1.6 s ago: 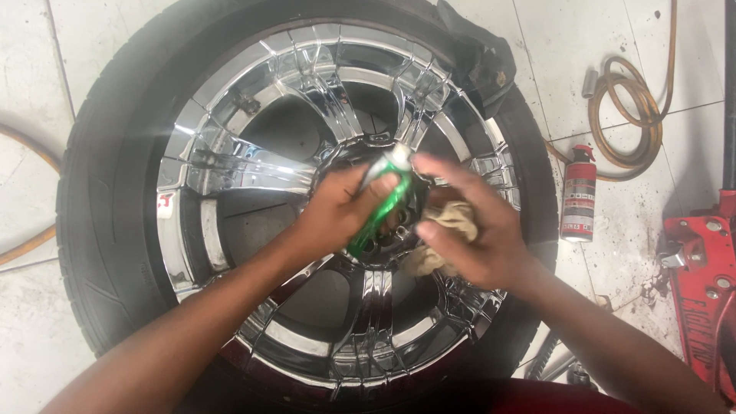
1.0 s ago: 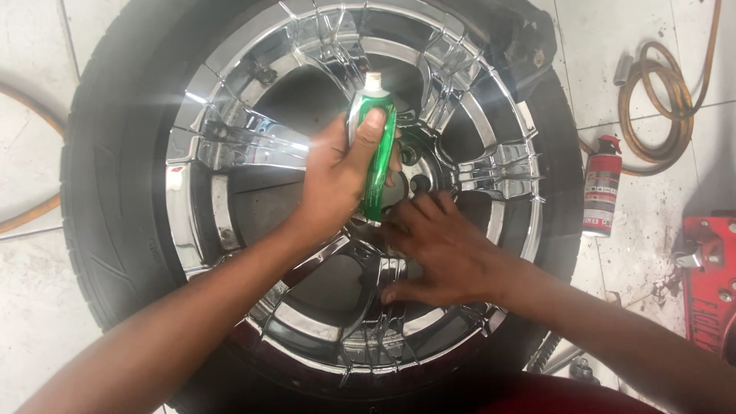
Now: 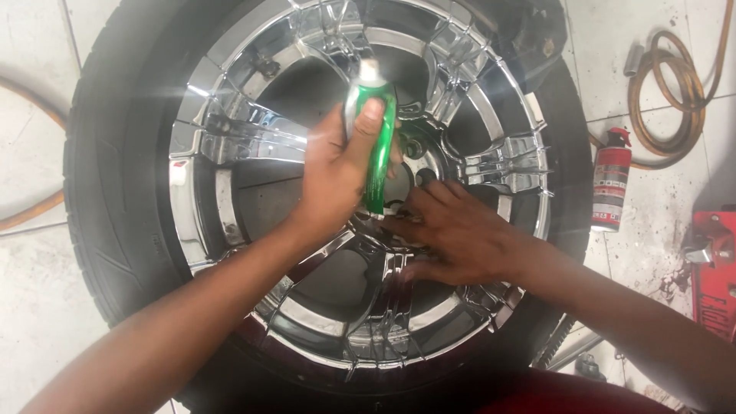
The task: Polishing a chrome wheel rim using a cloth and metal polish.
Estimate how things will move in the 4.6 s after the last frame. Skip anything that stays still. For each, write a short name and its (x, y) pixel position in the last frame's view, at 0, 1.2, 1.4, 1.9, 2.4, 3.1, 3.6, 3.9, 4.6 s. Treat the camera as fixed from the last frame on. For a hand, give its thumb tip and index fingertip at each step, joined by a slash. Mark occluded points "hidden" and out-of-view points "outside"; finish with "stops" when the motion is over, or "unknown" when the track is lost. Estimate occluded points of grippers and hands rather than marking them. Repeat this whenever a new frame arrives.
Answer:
green metal polish tube: (373, 138) (338, 100) (338, 98) (342, 103) (342, 100) (351, 102) (337, 100) (345, 104) (345, 109)
beige polishing cloth: hidden hidden hidden (398, 224) (400, 237) (368, 219) (386, 221) (360, 208) (374, 219)
left hand: (372, 105)/(391, 117) (336, 68)/(353, 87) (333, 66)/(353, 82) (341, 72)/(358, 87) (341, 54)/(358, 80) (343, 64)/(361, 82) (327, 61)/(347, 80) (329, 66)/(351, 80) (336, 55)/(352, 82)
right hand: (404, 279)/(381, 222) (402, 275)/(392, 206) (399, 278)/(388, 213) (397, 281)/(377, 223) (392, 257)/(381, 243) (383, 234)/(358, 216) (409, 228)/(382, 216) (361, 210)/(346, 192) (369, 234)/(375, 214)

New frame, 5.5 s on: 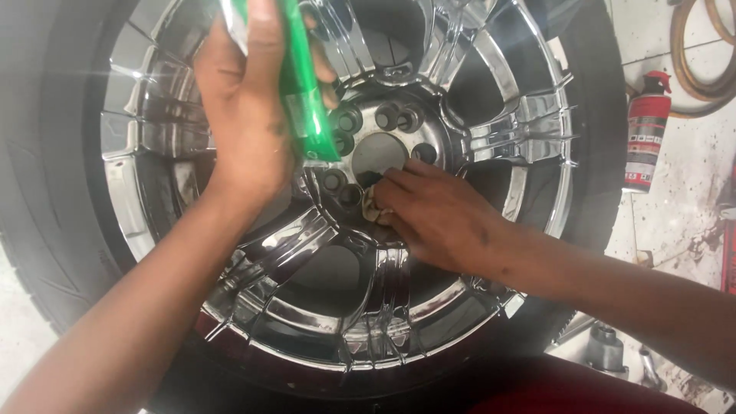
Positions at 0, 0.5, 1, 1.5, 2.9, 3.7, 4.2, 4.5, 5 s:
green metal polish tube: (292, 67) (297, 65) (297, 59) (286, 53) (295, 58) (301, 56) (305, 59) (313, 65) (314, 84)
beige polishing cloth: (375, 205) (370, 189) (349, 178) (348, 189) (430, 253) (498, 177) (494, 205) (473, 234) (432, 251)
left hand: (261, 5)/(302, 33) (265, 16)/(304, 35) outside/(304, 33) outside/(305, 30) (282, 2)/(313, 39) (287, 10)/(318, 37) (284, 10)/(316, 39) (288, 17)/(320, 45) (298, 21)/(325, 43)
right hand: (391, 221)/(384, 201) (373, 201)/(370, 179) (361, 193)/(350, 170) (356, 199)/(343, 170) (427, 277)/(429, 254) (492, 185)/(500, 165) (486, 206)/(479, 198) (470, 242)/(477, 217) (432, 264)/(425, 252)

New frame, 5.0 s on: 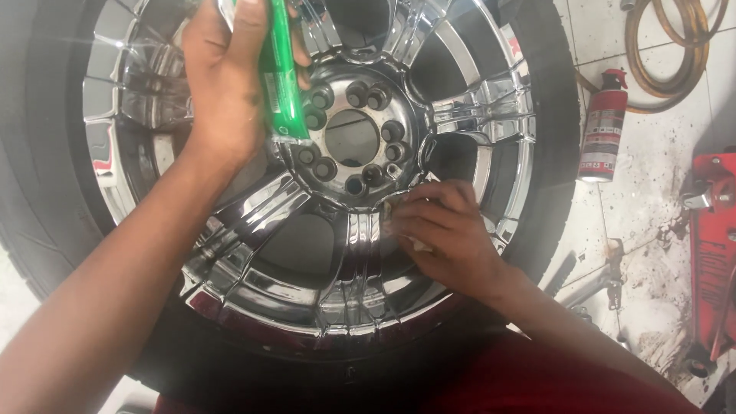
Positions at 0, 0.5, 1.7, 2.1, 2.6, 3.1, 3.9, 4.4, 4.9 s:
green metal polish tube: (276, 55) (272, 54) (280, 79) (283, 85) (291, 89) (293, 81) (305, 92) (293, 91) (233, 85)
beige polishing cloth: (400, 224) (334, 296) (337, 248) (250, 279) (271, 283) (248, 281) (254, 315) (249, 334) (212, 333)
left hand: outside/(286, 16) outside/(280, 19) (258, 20)/(293, 55) (254, 15)/(298, 53) (262, 33)/(298, 58) (273, 17)/(307, 53) (276, 42)/(304, 65) (282, 47)/(304, 64) (232, 33)/(256, 50)
right hand: (401, 238)/(393, 225) (341, 293)/(321, 288) (365, 275)/(333, 246) (297, 316)/(258, 284) (307, 306)/(278, 297) (285, 307)/(251, 291) (293, 346)/(249, 329) (307, 353)/(265, 342) (276, 350)/(217, 337)

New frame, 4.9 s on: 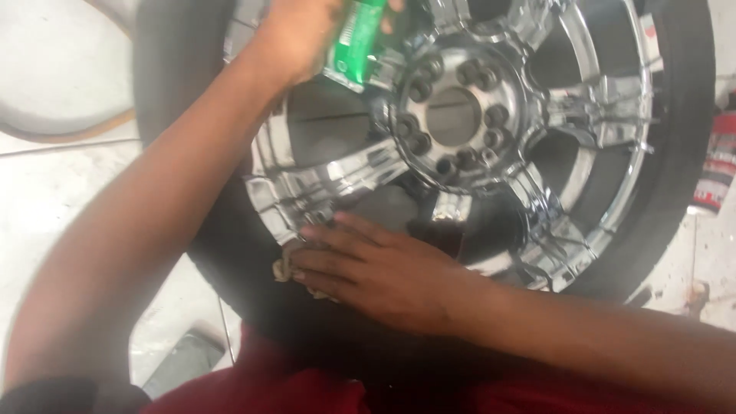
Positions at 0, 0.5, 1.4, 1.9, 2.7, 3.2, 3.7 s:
green metal polish tube: (359, 34) outside outside outside outside outside outside
beige polishing cloth: (294, 268) (301, 237) (270, 86) outside outside (352, 56) (338, 65)
left hand: outside/(390, 0) outside outside outside outside outside outside
right hand: (348, 301)/(299, 273) (357, 261)/(302, 238) (295, 127)/(266, 71) outside (327, 31)/(328, 3) (386, 82)/(352, 67) (362, 99)/(328, 42)

